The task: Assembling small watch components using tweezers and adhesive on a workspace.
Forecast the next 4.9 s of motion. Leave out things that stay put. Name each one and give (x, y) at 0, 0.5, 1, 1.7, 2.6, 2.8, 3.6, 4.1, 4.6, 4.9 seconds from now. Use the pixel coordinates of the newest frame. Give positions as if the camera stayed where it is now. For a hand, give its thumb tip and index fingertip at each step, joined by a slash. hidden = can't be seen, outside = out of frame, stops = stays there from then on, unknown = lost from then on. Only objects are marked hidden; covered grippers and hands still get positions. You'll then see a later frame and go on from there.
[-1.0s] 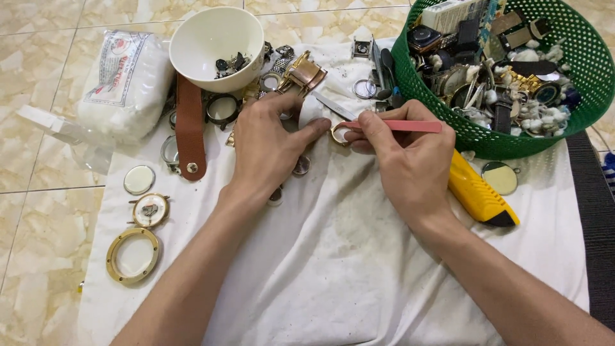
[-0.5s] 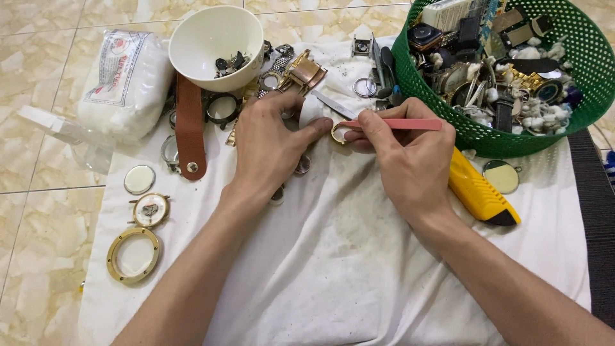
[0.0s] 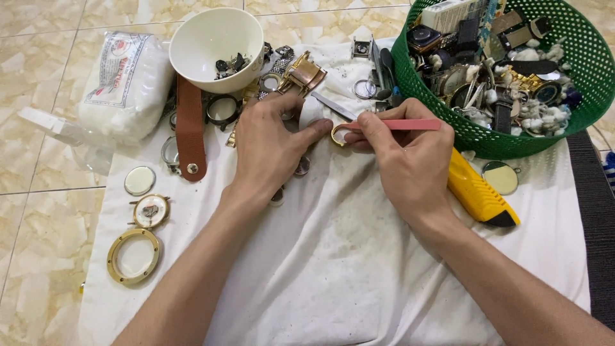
pink tweezers: (392, 125) (391, 126) (390, 125) (386, 124) (384, 122) (382, 124) (383, 126) (380, 125) (388, 118) (400, 115)
small gold octagonal watch case: (342, 135) (340, 139) (340, 139) (337, 141) stops
left hand: (328, 127)/(311, 111) (326, 128)/(310, 113) (327, 127)/(309, 107) (329, 128)/(310, 118) (320, 128)/(308, 123) (319, 132)/(307, 119) (323, 131)/(310, 114) (322, 126)/(305, 126) (321, 125)/(305, 114) (316, 122)/(299, 98)
right hand: (363, 118)/(369, 125) (361, 119)/(366, 129) (359, 118)/(367, 127) (357, 119)/(361, 128) (355, 116)/(362, 127) (352, 121)/(359, 130) (351, 125)/(359, 133) (349, 124)/(359, 129) (358, 113)/(368, 121) (375, 106)/(383, 113)

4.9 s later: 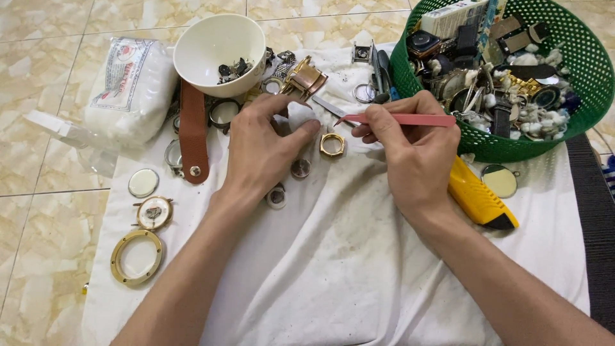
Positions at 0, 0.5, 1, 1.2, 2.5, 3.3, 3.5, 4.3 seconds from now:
pink tweezers: (397, 119) (402, 114) (359, 138) (363, 138) (357, 132) (385, 145) (386, 139) (373, 139)
left hand: (315, 126)/(299, 103) (315, 131)/(302, 106) (306, 133)/(307, 99) (307, 135)/(307, 99) (309, 135)/(308, 102) (314, 139)/(303, 104) stops
right hand: (372, 111)/(380, 117) (378, 107)/(385, 104) (337, 164)/(335, 129) (338, 148)/(336, 131) (329, 152)/(332, 122) (350, 132)/(345, 131) (353, 133)/(352, 123) (343, 135)/(349, 137)

